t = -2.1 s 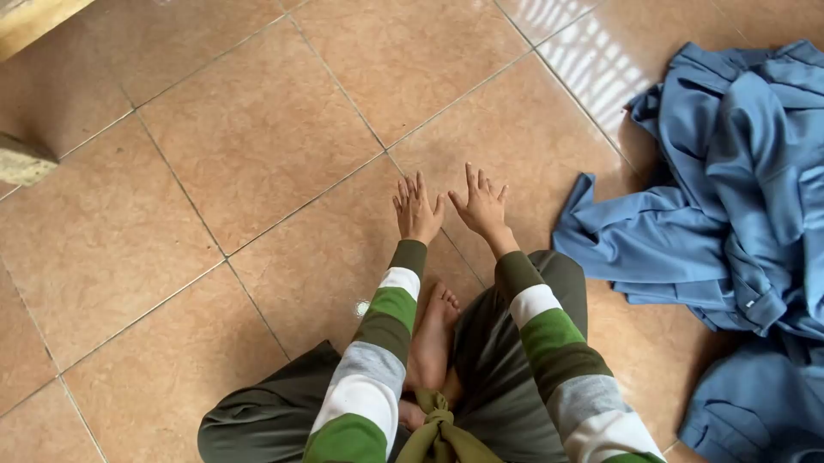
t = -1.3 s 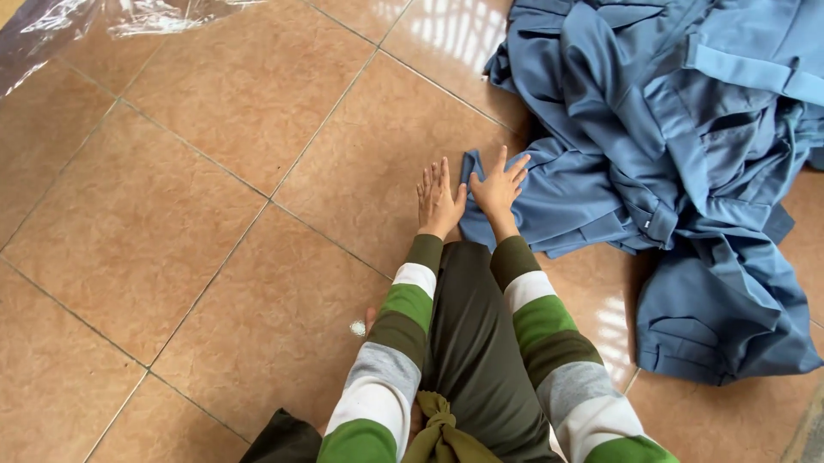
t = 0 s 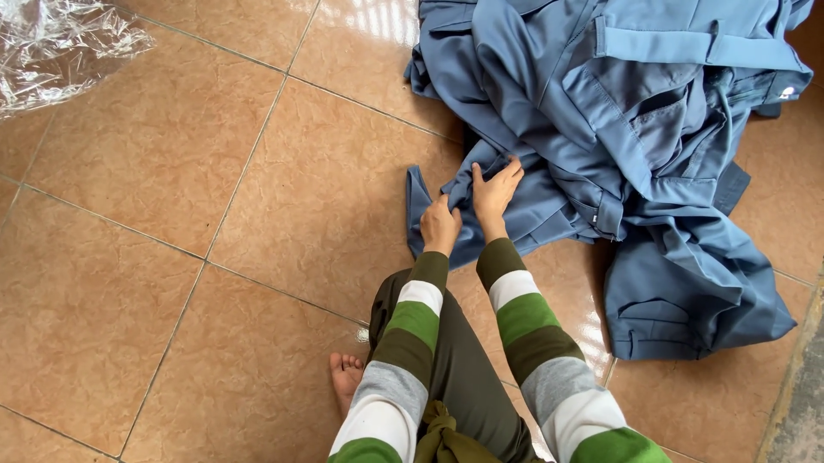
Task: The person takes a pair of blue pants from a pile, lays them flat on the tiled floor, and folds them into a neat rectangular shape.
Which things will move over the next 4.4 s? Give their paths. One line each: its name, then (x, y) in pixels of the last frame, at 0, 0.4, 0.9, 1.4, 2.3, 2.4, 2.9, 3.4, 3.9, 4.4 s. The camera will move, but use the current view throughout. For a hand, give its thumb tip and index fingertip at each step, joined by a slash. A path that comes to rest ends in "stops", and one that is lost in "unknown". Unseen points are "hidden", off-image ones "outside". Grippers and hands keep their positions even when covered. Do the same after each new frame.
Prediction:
blue pants: hidden hidden (452, 106) (432, 120) (420, 164) (418, 164) (371, 193) (367, 199) (272, 226) (232, 290)
left hand: (456, 209)/(448, 196) (483, 166)/(471, 189) (508, 157)/(484, 167) (446, 179)/(445, 195) (396, 231)/(397, 239) (371, 197)/(374, 214) (322, 224)/(324, 223) (361, 221)/(347, 212) (300, 260)/(272, 245) (250, 322)/(222, 320)
right hand: (474, 166)/(510, 156) (513, 140)/(509, 142) (498, 202)/(490, 211) (474, 186)/(480, 182) (468, 177)/(488, 157) (465, 182)/(490, 157) (434, 173)/(422, 192) (383, 165)/(380, 179) (297, 234)/(314, 228) (265, 310)/(277, 290)

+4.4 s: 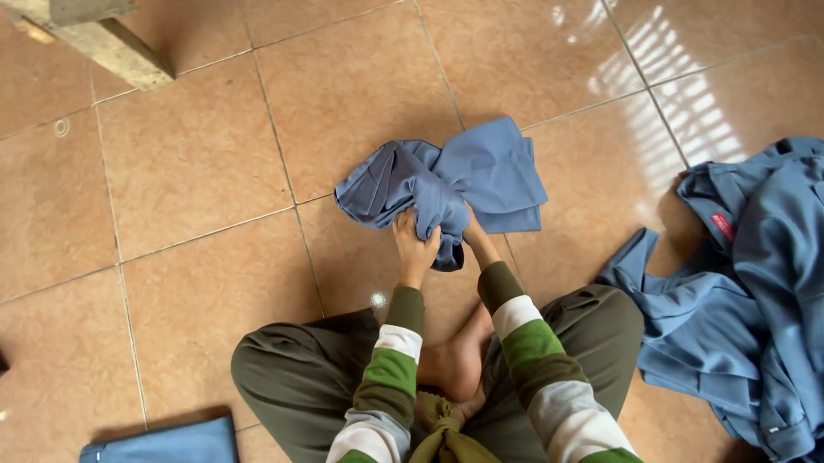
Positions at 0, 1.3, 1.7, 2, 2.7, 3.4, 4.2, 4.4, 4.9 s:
blue pants: (438, 190) (413, 213) (418, 215) (422, 228) (425, 224) (402, 200) (393, 208) stops
left hand: (437, 222)/(424, 203) (394, 215)/(351, 218) (367, 229)/(351, 235) (379, 231)/(370, 223) (378, 214)/(371, 209) (336, 165)/(333, 164) (303, 165)/(289, 156) (305, 161)/(287, 152) (314, 172)/(293, 159)
right hand: (434, 223)/(445, 218) (398, 247)/(397, 230) (414, 245)/(409, 231) (417, 225)/(420, 194) (393, 232)/(404, 217) (431, 145)/(441, 141) (434, 204)/(433, 175) (436, 223)/(433, 226) (425, 245)/(436, 238)

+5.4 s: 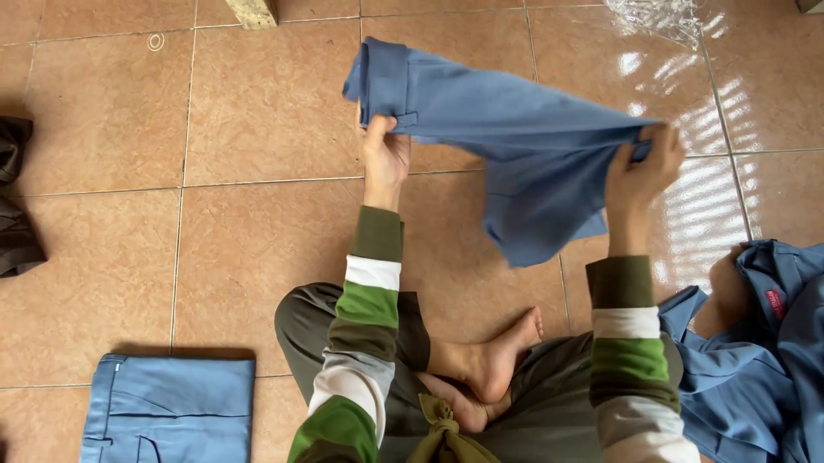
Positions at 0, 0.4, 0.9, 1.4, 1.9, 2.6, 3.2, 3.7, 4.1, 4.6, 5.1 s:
blue pants: (515, 141) (441, 158) (454, 192) (455, 191) (416, 185) (414, 192) (404, 204) (418, 129) (420, 176) (399, 185) (384, 183)
left hand: (392, 120)/(379, 85) (297, 163)/(289, 146) (345, 223)/(304, 221) (419, 239)/(420, 207) (334, 196)/(321, 167) (388, 230)/(397, 211) (390, 248)/(371, 205) (351, 149)/(361, 116) (396, 232)/(400, 202) (384, 238)/(383, 199) (401, 235)/(374, 208)
right hand: (635, 150)/(638, 142) (509, 199)/(511, 205) (494, 246)/(494, 231) (481, 247)/(484, 236) (531, 215)/(533, 208) (526, 282)/(529, 266) (546, 273)/(552, 260) (598, 120)/(594, 108) (564, 242)/(562, 214) (544, 262)/(543, 223) (528, 250)/(520, 226)

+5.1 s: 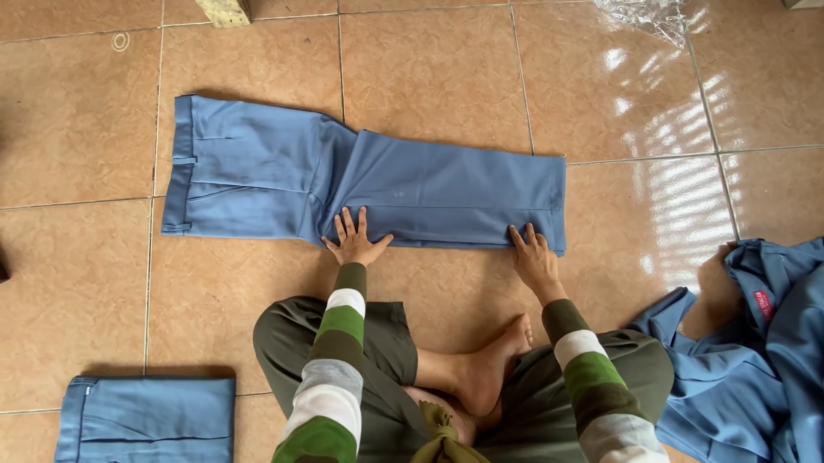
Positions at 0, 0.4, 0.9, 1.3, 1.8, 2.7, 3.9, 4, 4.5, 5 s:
blue pants: (371, 183) (386, 181) (394, 182) (384, 181) (382, 191) (368, 195) (359, 207) (359, 207) (359, 207) (353, 211)
left hand: (389, 236)/(361, 208) (421, 250)/(422, 223) (388, 214)/(363, 191) (380, 218)/(348, 201) (397, 221)/(383, 193) (393, 232)/(369, 202) (403, 225)/(383, 202) stops
right hand: (519, 251)/(512, 226) (551, 236)/(554, 210) (488, 232)/(505, 209) (480, 224)/(498, 200) (481, 227)/(505, 203) (514, 222)/(531, 197) (536, 201)/(563, 191) (492, 198)/(512, 178) (450, 199)/(456, 175) (550, 213)/(583, 204)

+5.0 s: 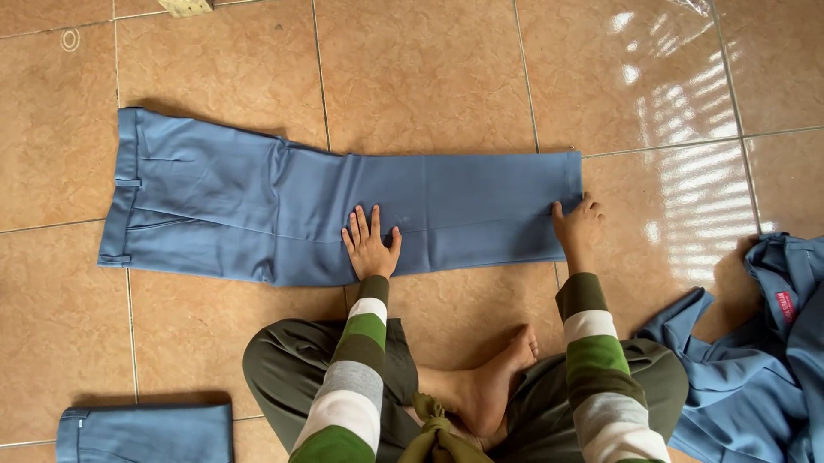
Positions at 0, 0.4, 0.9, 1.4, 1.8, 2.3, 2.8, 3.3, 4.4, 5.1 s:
blue pants: (345, 213) (335, 214) (322, 215) (370, 210) (403, 213) (363, 209) (355, 210) stops
left hand: (395, 228)/(376, 205) (396, 230)/(376, 207) (400, 233)/(380, 209) (419, 228)/(409, 203) (398, 238)/(387, 211) (395, 243)/(379, 215) (382, 242)/(360, 215) (378, 242)/(374, 214) stops
right hand: (551, 204)/(587, 193) (525, 203)/(540, 192) (476, 214)/(486, 195) (535, 210)/(545, 191) (567, 207)/(576, 189) (431, 204)/(441, 188) (374, 212)/(383, 193) (409, 222)/(416, 197) (472, 185)/(486, 157) (456, 219)/(468, 193)

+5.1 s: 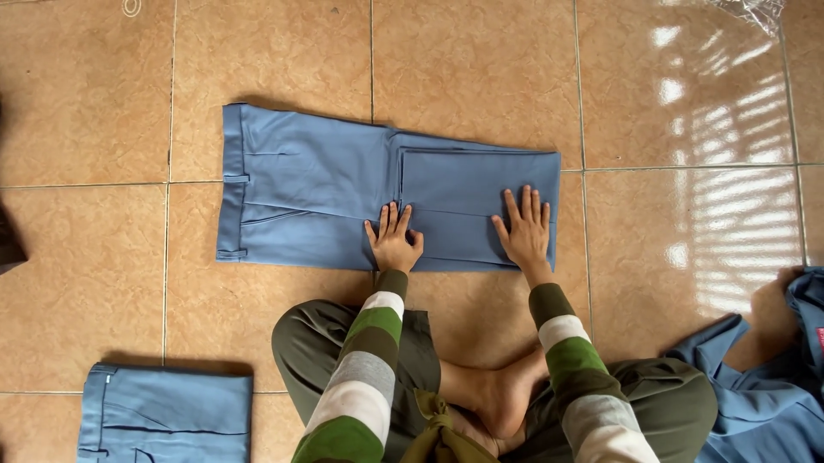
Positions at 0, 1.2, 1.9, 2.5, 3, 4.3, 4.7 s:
blue pants: (389, 197) (415, 209) (498, 216) (470, 213) (455, 211) (470, 199) (474, 195)
left hand: (410, 231)/(409, 204) (467, 245)/(458, 215) (439, 233)/(416, 208) (408, 206)/(418, 199) (376, 208)/(372, 202) (456, 240)/(435, 210) (463, 216)/(445, 188)
right hand: (493, 216)/(507, 191) (493, 233)/(509, 212) (582, 232)/(598, 214) (444, 214)/(451, 196) (433, 226)/(436, 199) (522, 235)/(537, 209) (473, 219)/(475, 191)

